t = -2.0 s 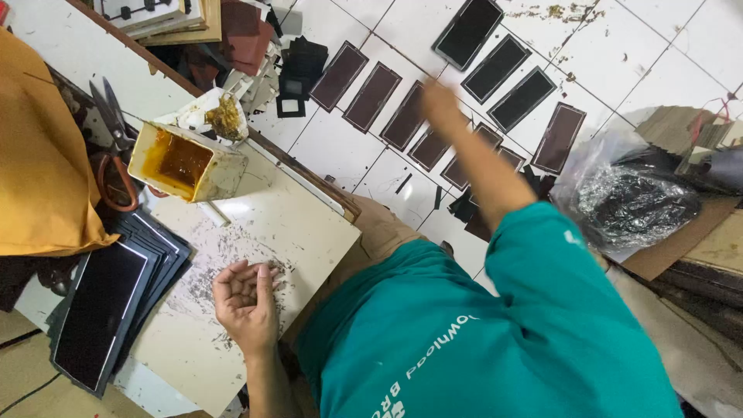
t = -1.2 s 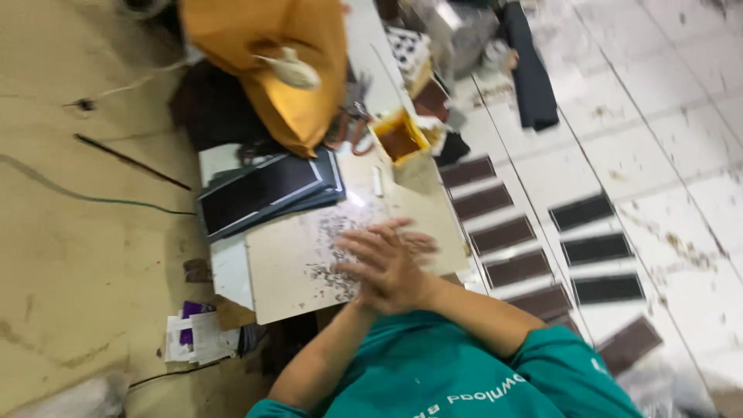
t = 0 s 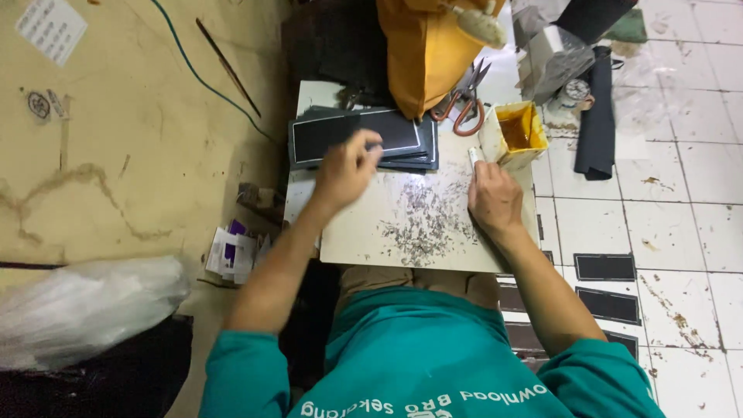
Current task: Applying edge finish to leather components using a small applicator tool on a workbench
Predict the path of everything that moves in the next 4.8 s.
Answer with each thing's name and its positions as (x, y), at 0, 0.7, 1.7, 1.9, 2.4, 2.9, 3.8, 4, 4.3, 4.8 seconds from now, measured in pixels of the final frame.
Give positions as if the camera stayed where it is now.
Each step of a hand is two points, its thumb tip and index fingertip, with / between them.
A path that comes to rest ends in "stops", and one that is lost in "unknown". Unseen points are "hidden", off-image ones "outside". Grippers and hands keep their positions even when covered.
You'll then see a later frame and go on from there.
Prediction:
small white applicator stick: (475, 160) (539, 138) (517, 124) (528, 124) (475, 181) (455, 180) (461, 226) (506, 206) (523, 115) (528, 123)
black leather panel with white outline: (355, 136) (359, 135) (385, 222) (388, 224) (386, 221) (384, 223) (382, 221) (393, 219) (424, 211) (422, 228)
left hand: (383, 157)/(383, 145) (375, 152)/(364, 101) (396, 211)/(401, 198) (401, 214)/(408, 195) (420, 220)/(408, 189) (423, 222)/(406, 190) (424, 221)/(404, 186) (420, 209)/(408, 194) (421, 188)/(419, 172) (412, 192)/(390, 184)
right hand: (473, 181)/(476, 174) (533, 147)/(532, 132) (516, 120)/(517, 114) (529, 122)/(526, 116) (479, 179)/(477, 165) (456, 178)/(454, 171) (468, 231)/(463, 226) (513, 202)/(513, 194) (530, 115)/(529, 106) (528, 123)/(524, 120)

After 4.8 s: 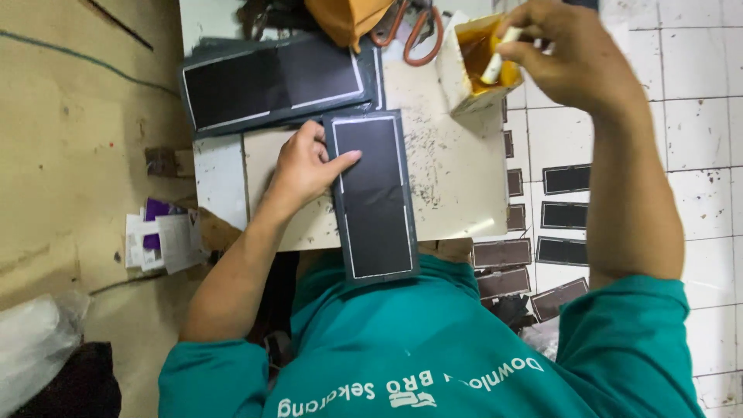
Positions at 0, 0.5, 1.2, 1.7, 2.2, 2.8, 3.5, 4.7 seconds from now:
small white applicator stick: (500, 56) (397, 117) (400, 140) (407, 191) (405, 188) (406, 200) (477, 148) (413, 153)
black leather panel with white outline: (373, 197) (373, 201) (373, 197) (373, 195) (372, 193) (372, 194) (367, 186) (359, 146)
left hand: (356, 155)/(328, 146) (359, 166)/(323, 154) (360, 166)/(323, 153) (360, 163)/(324, 149) (357, 158)/(345, 133) (356, 158)/(336, 117) (351, 146)/(333, 121) (345, 119)/(299, 81)
right hand: (500, 55)/(495, 51) (402, 113)/(399, 104) (404, 134)/(402, 127) (416, 186)/(407, 182) (408, 187)/(406, 183) (415, 198)/(406, 195) (487, 143)/(485, 135) (417, 152)/(414, 142)

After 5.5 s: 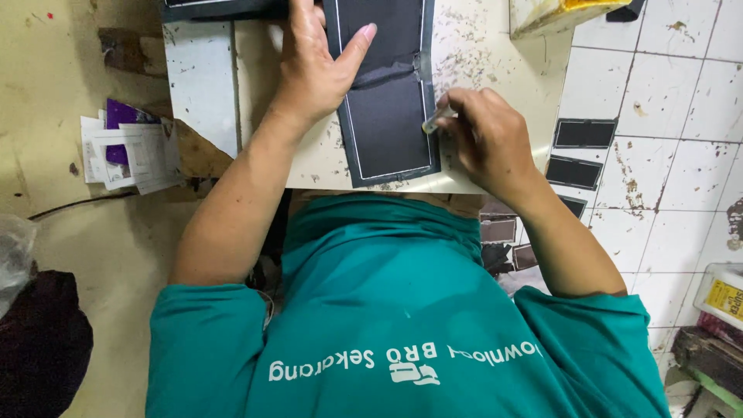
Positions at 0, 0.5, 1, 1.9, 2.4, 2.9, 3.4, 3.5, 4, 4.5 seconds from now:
small white applicator stick: (438, 120) (450, 161) outside (444, 57) (440, 77) (436, 136) (496, 119) (565, 68) outside (556, 61)
black leather panel with white outline: (383, 75) (353, 96) (320, 118) (327, 119) (326, 115) (324, 114) (324, 109) (323, 111) (394, 131) (385, 133)
right hand: (443, 115)/(443, 106) (470, 160)/(458, 147) outside (448, 51)/(446, 43) (442, 70)/(446, 59) (445, 135)/(441, 129) (514, 119)/(508, 109) (588, 66)/(592, 60) outside (559, 52)/(556, 27)

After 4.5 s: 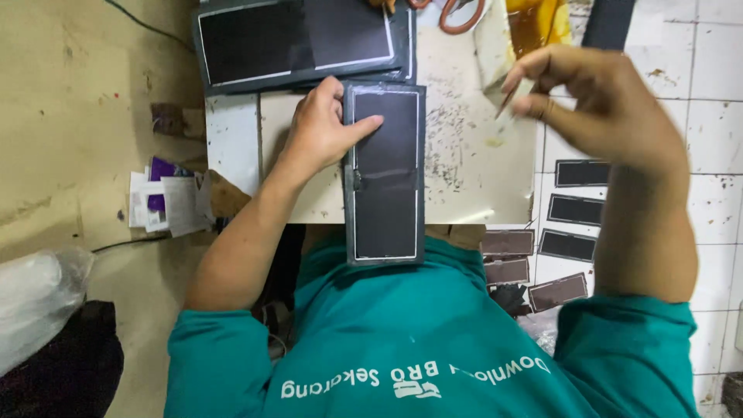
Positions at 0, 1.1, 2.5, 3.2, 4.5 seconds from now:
small white applicator stick: (511, 107) (424, 124) (564, 10) (507, 113) (431, 177)
black leather panel with white outline: (385, 173) (386, 178) (375, 122) (378, 127) hidden
left hand: (380, 123)/(343, 109) (378, 131)/(337, 119) (356, 72)/(327, 53) (369, 92)/(322, 43) unknown
right hand: (512, 100)/(506, 83) (424, 117)/(427, 109) (583, 7)/(575, 14) (502, 101)/(505, 83) (427, 173)/(430, 166)

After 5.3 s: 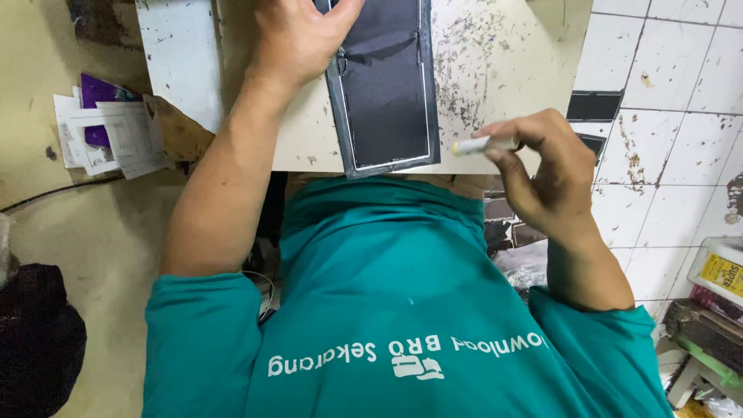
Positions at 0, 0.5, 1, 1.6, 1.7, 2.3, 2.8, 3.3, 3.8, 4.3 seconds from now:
small white applicator stick: (481, 145) outside outside outside outside outside outside outside outside outside
black leather panel with white outline: hidden (358, 37) (312, 61) (545, 177) (586, 168) (657, 46) (612, 54) stops
right hand: (487, 148)/(496, 140) outside (391, 195)/(395, 158) outside outside outside (507, 97)/(495, 114) (616, 85)/(583, 111) (390, 173)/(408, 102) outside

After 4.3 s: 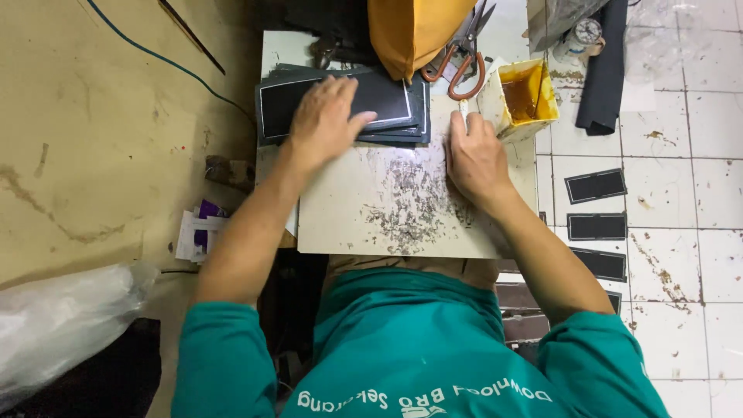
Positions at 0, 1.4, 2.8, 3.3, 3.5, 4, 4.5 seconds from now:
small white applicator stick: (463, 110) (521, 90) (435, 153) (441, 183) (441, 201) (454, 214) (532, 84)
black leather panel with white outline: (334, 106) (327, 115) (357, 204) (357, 204) (355, 202) (356, 201) (405, 202)
left hand: (374, 122)/(358, 86) (354, 122)/(347, 92) (399, 199)/(375, 164) (399, 201)/(375, 163) (399, 200)/(374, 163) (399, 198)/(375, 161) (400, 181)/(405, 150)
right hand: (453, 141)/(455, 117) (531, 88)/(521, 75) (435, 147)/(436, 146) (440, 180)/(441, 174) (441, 196)/(444, 191) (451, 214)/(451, 208) (541, 82)/(536, 74)

